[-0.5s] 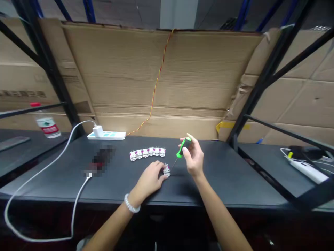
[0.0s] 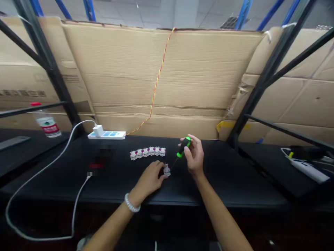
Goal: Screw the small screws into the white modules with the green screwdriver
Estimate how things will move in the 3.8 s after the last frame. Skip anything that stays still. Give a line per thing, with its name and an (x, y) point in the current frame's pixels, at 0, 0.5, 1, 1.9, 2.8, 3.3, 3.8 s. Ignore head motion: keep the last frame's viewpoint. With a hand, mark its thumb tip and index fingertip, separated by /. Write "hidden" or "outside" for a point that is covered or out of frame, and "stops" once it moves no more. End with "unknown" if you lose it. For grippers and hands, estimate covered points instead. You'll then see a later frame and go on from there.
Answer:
left hand: (166, 176)/(167, 171) (166, 176)/(167, 171) (168, 174)/(173, 172) (166, 172)/(168, 176) (169, 175)/(169, 178) (161, 177)/(167, 165) (163, 176)/(168, 167)

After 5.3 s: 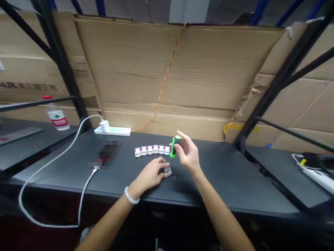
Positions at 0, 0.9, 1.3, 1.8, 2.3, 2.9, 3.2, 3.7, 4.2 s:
right hand: (176, 145)/(176, 133) (175, 147)/(178, 136) (176, 147)/(180, 135) (174, 149)/(178, 136) (179, 146)/(182, 133) (182, 147)/(183, 133) (177, 146)/(180, 135) (179, 145)/(182, 136) (181, 146)/(182, 134)

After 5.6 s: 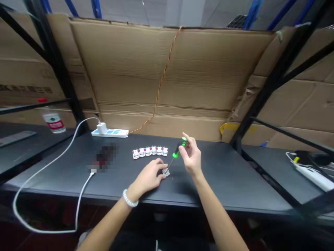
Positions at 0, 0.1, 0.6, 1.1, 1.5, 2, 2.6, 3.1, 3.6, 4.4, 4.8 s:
green and black screwdriver: (178, 149) (178, 148) (177, 149) (177, 149) (178, 150) (178, 149) (179, 150) (180, 150) (179, 151) (181, 150) (187, 149)
right hand: (179, 146)/(182, 134) (182, 146)/(184, 133) (180, 147)/(182, 134) (180, 148)/(183, 135) (181, 148)/(183, 134) (182, 148)/(184, 135) (181, 149)/(183, 135) (183, 147)/(185, 134) (181, 148)/(184, 134) (183, 146)/(185, 134) (190, 144)/(192, 133)

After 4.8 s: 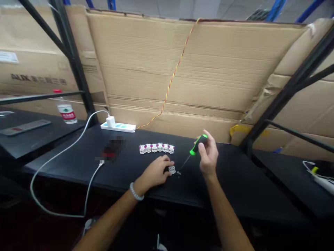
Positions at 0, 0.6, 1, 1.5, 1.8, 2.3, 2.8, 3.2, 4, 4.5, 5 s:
green and black screwdriver: (196, 147) (196, 148) (197, 149) (199, 149) (199, 149) (205, 149) (210, 150) (214, 151) (228, 152) (223, 151) (198, 151)
small white and pink module: (172, 169) (172, 169) (174, 168) (176, 167) (176, 167) (177, 168) hidden hidden (195, 161) stops
small white and pink module: (171, 149) (171, 149) (171, 149) (171, 149) (171, 149) (171, 149) (171, 149) (171, 149) (171, 149) (173, 153) (174, 174)
left hand: (171, 173)/(176, 166) (170, 173)/(177, 166) (171, 174)/(182, 173) (173, 173)/(181, 175) (173, 173)/(182, 174) (173, 174)/(183, 171) (179, 174)/(182, 173) (186, 169)/(186, 171) (189, 161)/(192, 154) (170, 156)/(175, 153) (173, 180)/(177, 169)
right hand: (199, 143)/(203, 132) (194, 142)/(200, 135) (196, 141)/(203, 139) (197, 140)/(204, 138) (197, 141)/(204, 139) (205, 139)/(212, 138) (210, 141)/(217, 140) (215, 141)/(221, 141) (231, 142)/(238, 143) (226, 141)/(232, 142) (202, 145)/(201, 139)

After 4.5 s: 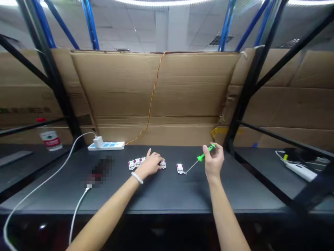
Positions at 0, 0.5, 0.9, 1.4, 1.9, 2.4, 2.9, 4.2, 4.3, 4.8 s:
green and black screwdriver: (204, 155) (181, 159) (181, 162) (181, 163) (177, 164) (173, 163) (171, 163) (175, 163) stops
small white and pink module: (163, 165) (164, 185) stops
left hand: (160, 168)/(165, 164) (164, 192)/(167, 180) (165, 193)/(166, 182) (165, 194)/(166, 182) (165, 193)/(166, 181) (167, 193)/(165, 186) (169, 196)/(166, 183) stops
right hand: (204, 146)/(210, 145) (183, 152)/(184, 147) (183, 157)/(184, 148) (182, 158)/(183, 149) (172, 162)/(179, 151) (170, 161)/(173, 151) (175, 160)/(172, 150) (178, 159)/(179, 149) (181, 159)/(180, 150) (179, 161)/(177, 150)

